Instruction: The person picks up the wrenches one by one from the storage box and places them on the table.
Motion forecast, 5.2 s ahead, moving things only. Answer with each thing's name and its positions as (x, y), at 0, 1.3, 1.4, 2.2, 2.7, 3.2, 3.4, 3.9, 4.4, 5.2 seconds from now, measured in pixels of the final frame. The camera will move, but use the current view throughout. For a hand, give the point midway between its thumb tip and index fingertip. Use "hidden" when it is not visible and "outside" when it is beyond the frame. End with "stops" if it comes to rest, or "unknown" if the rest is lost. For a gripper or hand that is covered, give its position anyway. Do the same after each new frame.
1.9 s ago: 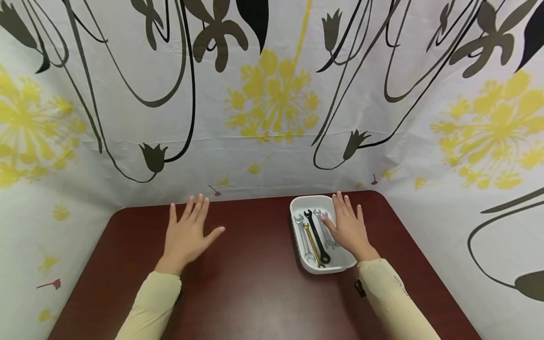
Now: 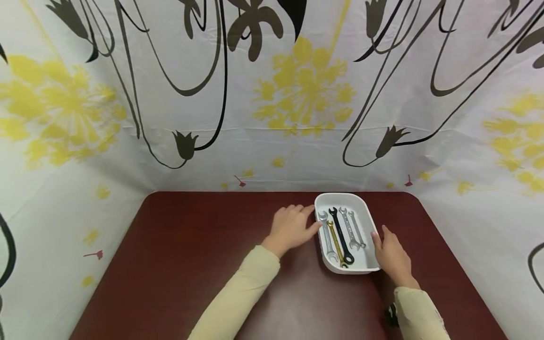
left hand: (322, 215) (333, 242) (333, 242) (331, 238) (330, 239) (330, 237) (330, 235) stops
right hand: (384, 230) (381, 238) stops

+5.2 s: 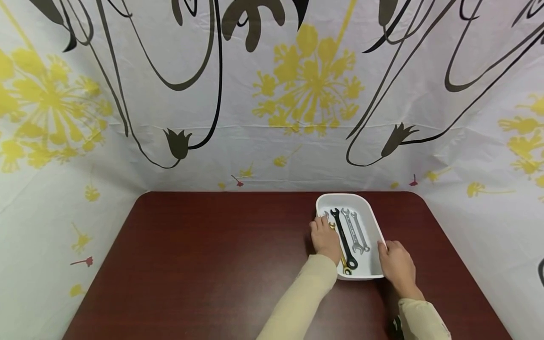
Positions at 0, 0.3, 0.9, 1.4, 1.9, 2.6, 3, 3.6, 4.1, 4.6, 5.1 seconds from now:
large silver open-end wrench: (330, 239) (330, 238) (331, 237) (334, 235) (333, 222) (313, 216) (303, 221) (296, 231) stops
left hand: (335, 235) (335, 235) (337, 237) (340, 239) (337, 228) (316, 221) (308, 226) (302, 236) stops

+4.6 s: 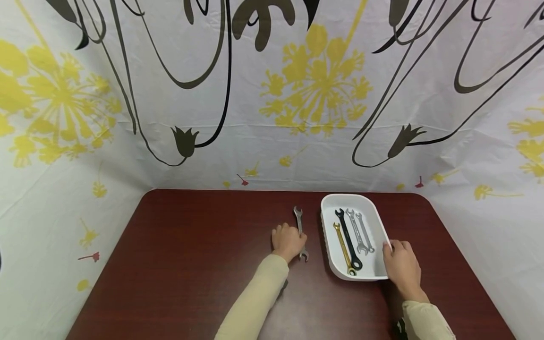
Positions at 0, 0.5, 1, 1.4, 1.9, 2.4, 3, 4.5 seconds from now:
left hand: (305, 241) (305, 239) (307, 232) (319, 221) (339, 218) (361, 235) (363, 245) (350, 249)

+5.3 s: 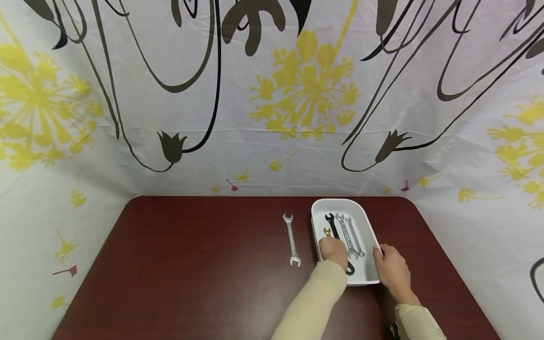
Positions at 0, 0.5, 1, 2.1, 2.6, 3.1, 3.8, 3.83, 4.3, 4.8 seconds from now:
gold combination wrench: (334, 253) (336, 253) (336, 251) (342, 250) (349, 247) (351, 243) (336, 239) (336, 239) (328, 236) (310, 234)
left hand: (342, 253) (341, 254) (342, 253) (349, 250) (355, 244) (353, 240) (338, 234) (337, 234) (328, 230) (310, 228)

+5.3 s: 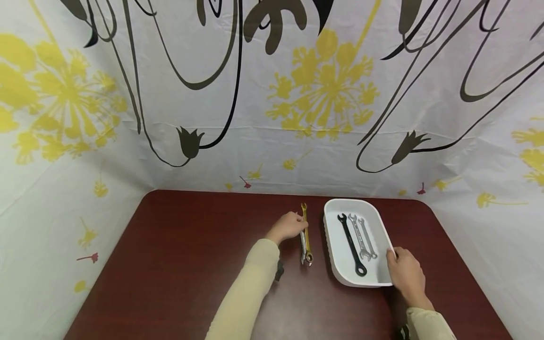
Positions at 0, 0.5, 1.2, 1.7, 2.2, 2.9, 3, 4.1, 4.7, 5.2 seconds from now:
gold combination wrench: (307, 232) (291, 235) (281, 239) stops
left hand: (306, 226) (292, 229) (284, 235) (283, 236) (283, 237) (281, 235) (282, 235) (320, 217) (346, 219) (359, 225)

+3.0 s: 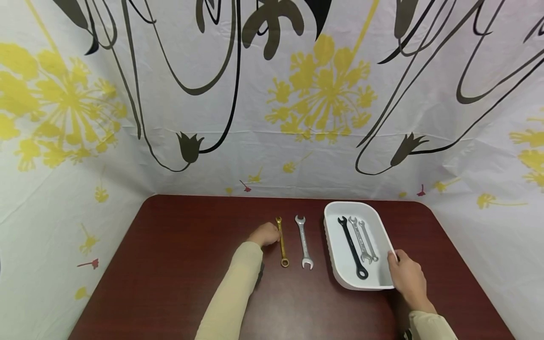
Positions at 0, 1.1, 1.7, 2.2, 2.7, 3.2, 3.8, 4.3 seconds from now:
left hand: (282, 238) (320, 220) (346, 222) (359, 227) (366, 235) (369, 247) (361, 257) (359, 255)

